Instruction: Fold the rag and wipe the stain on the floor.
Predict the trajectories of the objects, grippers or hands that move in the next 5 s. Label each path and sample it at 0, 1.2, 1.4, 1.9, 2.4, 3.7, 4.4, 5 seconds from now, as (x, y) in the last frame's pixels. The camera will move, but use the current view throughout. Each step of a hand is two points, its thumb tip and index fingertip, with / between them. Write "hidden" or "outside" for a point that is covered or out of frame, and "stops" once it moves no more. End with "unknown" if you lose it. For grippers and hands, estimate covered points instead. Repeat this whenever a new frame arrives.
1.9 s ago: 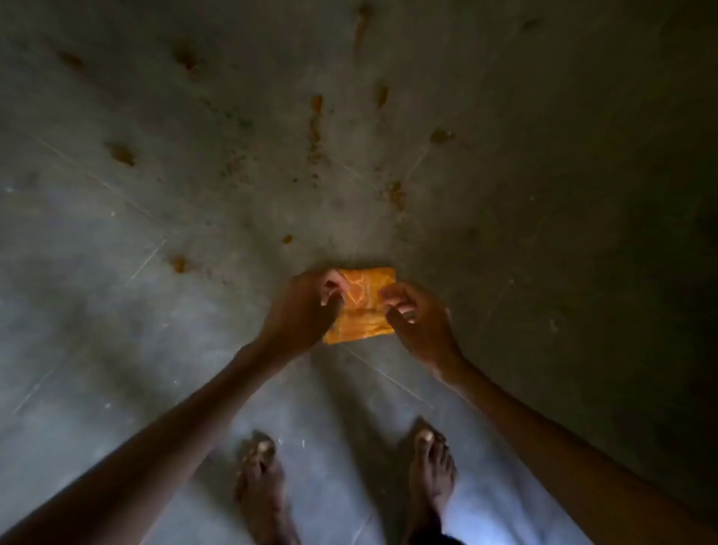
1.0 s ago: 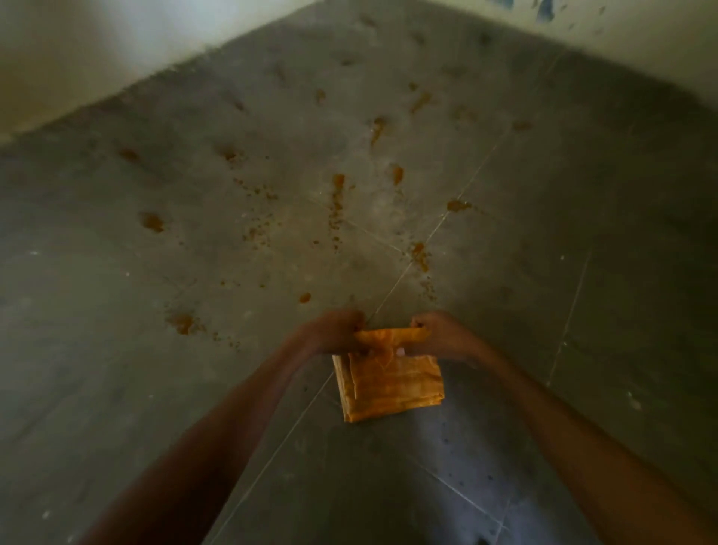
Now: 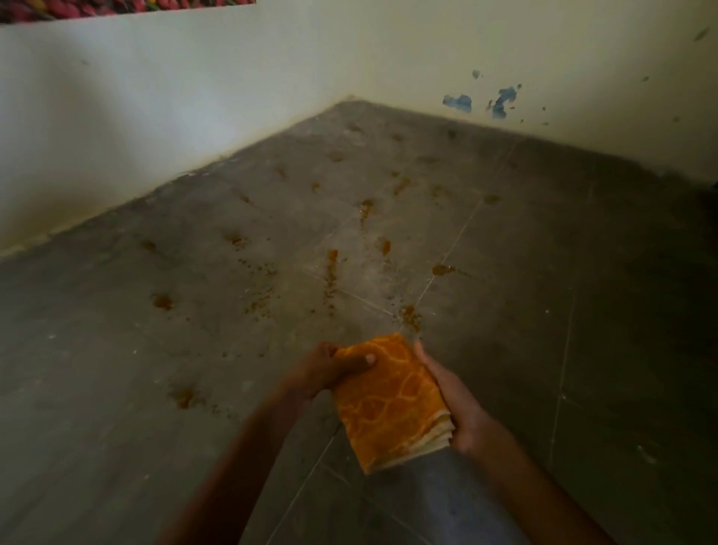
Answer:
orange patterned rag: (393, 401) (326, 395) (331, 384) (357, 402) (315, 403) (239, 364) (238, 301) (182, 298)
left hand: (378, 359)/(369, 365) (248, 407)/(224, 384) (211, 435)/(174, 409) (186, 452)/(153, 436) (165, 411)/(134, 396) (121, 386)/(92, 375) (126, 343)/(107, 333) (118, 337)/(113, 332)
right hand: (408, 348)/(382, 375) (329, 402)/(328, 357) (310, 402)/(299, 370) (333, 409)/(338, 372) (287, 408)/(297, 368) (218, 377)/(217, 344) (210, 301)/(227, 279) (156, 308)/(163, 285)

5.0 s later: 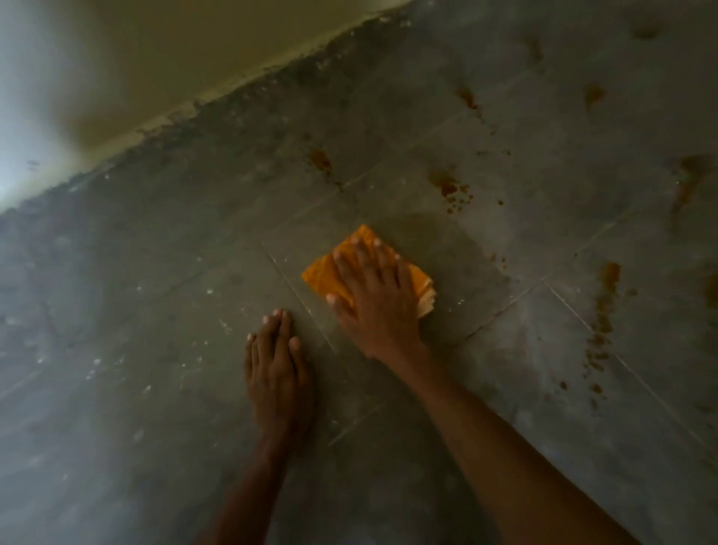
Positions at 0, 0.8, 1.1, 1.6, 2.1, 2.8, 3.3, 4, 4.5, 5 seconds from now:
orange patterned rag: (368, 283) (395, 228) (353, 279) (321, 229) (317, 217) (472, 271) (553, 340) (502, 296) (493, 174) (500, 162)
left hand: (292, 340)/(282, 317) (264, 276)/(248, 254) (263, 277)/(247, 253) (267, 276)/(247, 254) (265, 278)/(247, 253) (287, 276)/(249, 254) (457, 292)/(434, 256) (386, 227)/(369, 201) stops
right hand: (335, 296)/(344, 255) (360, 222)/(382, 192) (326, 300)/(326, 257) (295, 242)/(295, 206) (295, 233)/(289, 197) (443, 259)/(456, 229) (528, 320)/(551, 293) (477, 294)/(484, 258) (468, 168)/(480, 140) (474, 148)/(494, 125)

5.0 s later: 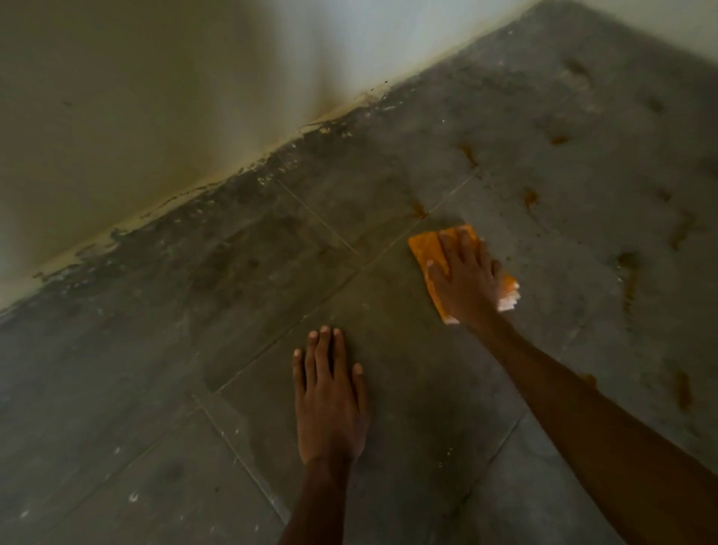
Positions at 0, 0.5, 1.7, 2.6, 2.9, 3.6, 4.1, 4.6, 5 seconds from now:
orange patterned rag: (459, 273) (431, 204) (551, 530) (600, 501) (685, 465) outside outside outside outside
left hand: (356, 366)/(334, 333) (363, 369)/(334, 336) (353, 375)/(340, 343) (505, 460)/(493, 420) (511, 474)/(491, 432) outside/(620, 511) outside/(619, 506) outside/(652, 508) outside
right hand: (431, 262)/(446, 235) (408, 194)/(422, 173) (522, 534)/(511, 476) (565, 511)/(566, 449) (648, 448)/(664, 410) outside outside outside outside

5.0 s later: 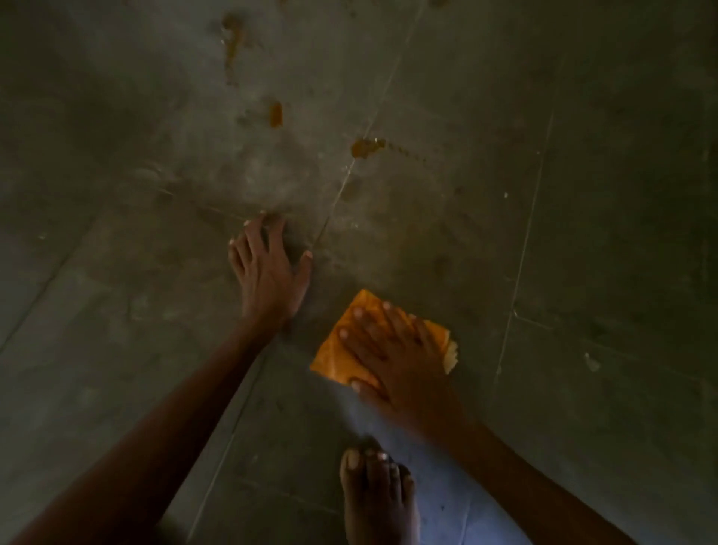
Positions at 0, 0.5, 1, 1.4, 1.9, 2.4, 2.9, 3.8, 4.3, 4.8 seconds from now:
orange patterned rag: (381, 348) (382, 306) (407, 256) (437, 244) (386, 333) (449, 252) (467, 232) (350, 179) (321, 145) (300, 119)
left hand: (309, 254)/(281, 223) (315, 256)/(289, 220) (310, 259)/(288, 220) (306, 257)/(285, 223) (307, 256)/(286, 222) (310, 249)/(286, 222) (315, 213)/(296, 200) (288, 192)/(270, 170) (237, 133)/(211, 115) (230, 143)/(195, 107)
right hand: (357, 375)/(351, 324) (353, 316)/(360, 267) (375, 262)/(386, 219) (407, 248)/(417, 207) (357, 356)/(355, 304) (410, 251)/(436, 212) (437, 233)/(456, 196) (321, 198)/(319, 156) (299, 157)/(291, 122) (278, 127)/(270, 95)

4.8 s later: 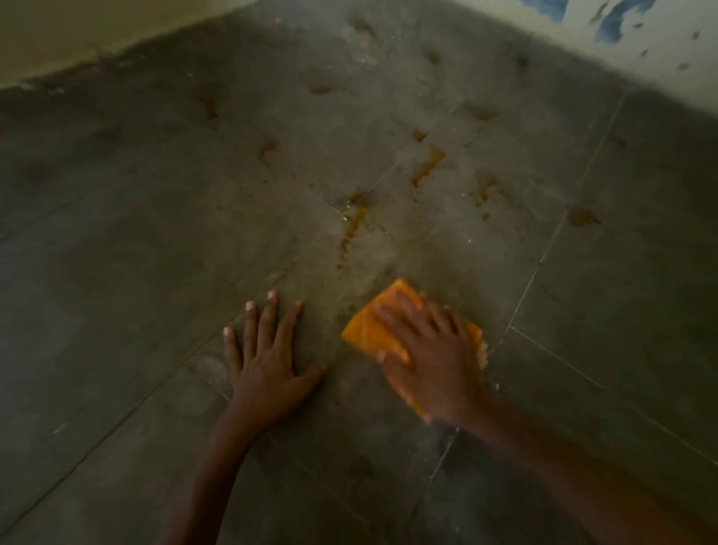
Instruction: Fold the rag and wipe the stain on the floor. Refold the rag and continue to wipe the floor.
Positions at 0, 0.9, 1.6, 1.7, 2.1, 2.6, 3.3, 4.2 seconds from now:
orange patterned rag: (413, 344) (375, 271) (309, 218) (312, 242) (263, 229) (215, 247) (279, 253) hidden
left hand: (325, 366)/(297, 296) (295, 315)/(256, 241) (296, 318)/(250, 239) (294, 316)/(246, 238) (257, 293)/(236, 244) (185, 300)/(142, 241) (199, 301)/(138, 243) unknown
right hand: (385, 347)/(384, 302) (350, 273)/(347, 240) (282, 222)/(281, 189) (288, 249)/(280, 218) (233, 234)/(228, 206) (181, 257)/(173, 226) (239, 251)/(289, 194) unknown

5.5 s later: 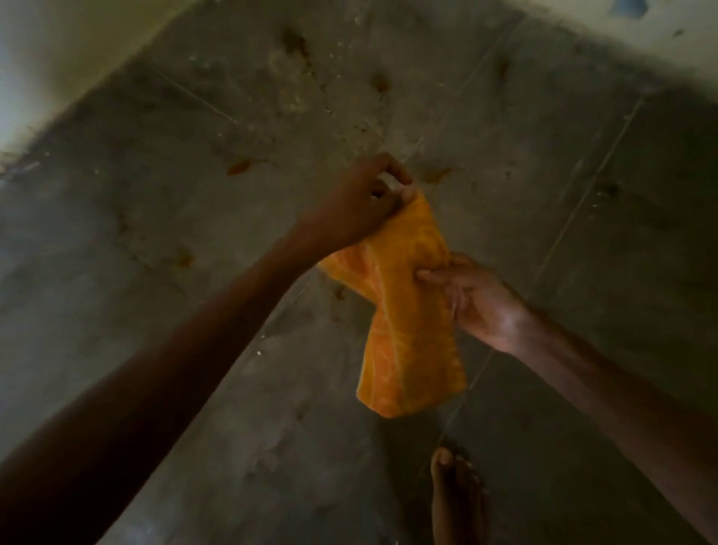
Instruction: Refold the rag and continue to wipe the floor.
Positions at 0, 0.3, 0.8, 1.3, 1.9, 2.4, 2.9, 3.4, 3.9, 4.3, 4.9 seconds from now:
orange patterned rag: (404, 309) (437, 270) (432, 300) (435, 300) (450, 312) (562, 408) (550, 363) (508, 378) (475, 383) (553, 371) (677, 319)
left hand: (405, 188)/(407, 180) (376, 210)/(416, 238) (410, 275)/(410, 255) (401, 276)/(404, 259) (417, 306)/(406, 282) (543, 357)/(526, 350) (414, 375)/(386, 327) (402, 388)/(377, 330) (396, 389)/(378, 327) (449, 370)/(454, 321) (514, 382)/(520, 296)
right hand: (412, 278)/(397, 270) (472, 242)/(446, 238) (463, 265)/(452, 255) (451, 287)/(438, 256) (468, 330)/(488, 310) (583, 382)/(599, 367) (543, 330)/(591, 342) (490, 374)/(510, 331) (429, 386)/(469, 339) (521, 351)/(571, 330) (664, 281)/(700, 281)

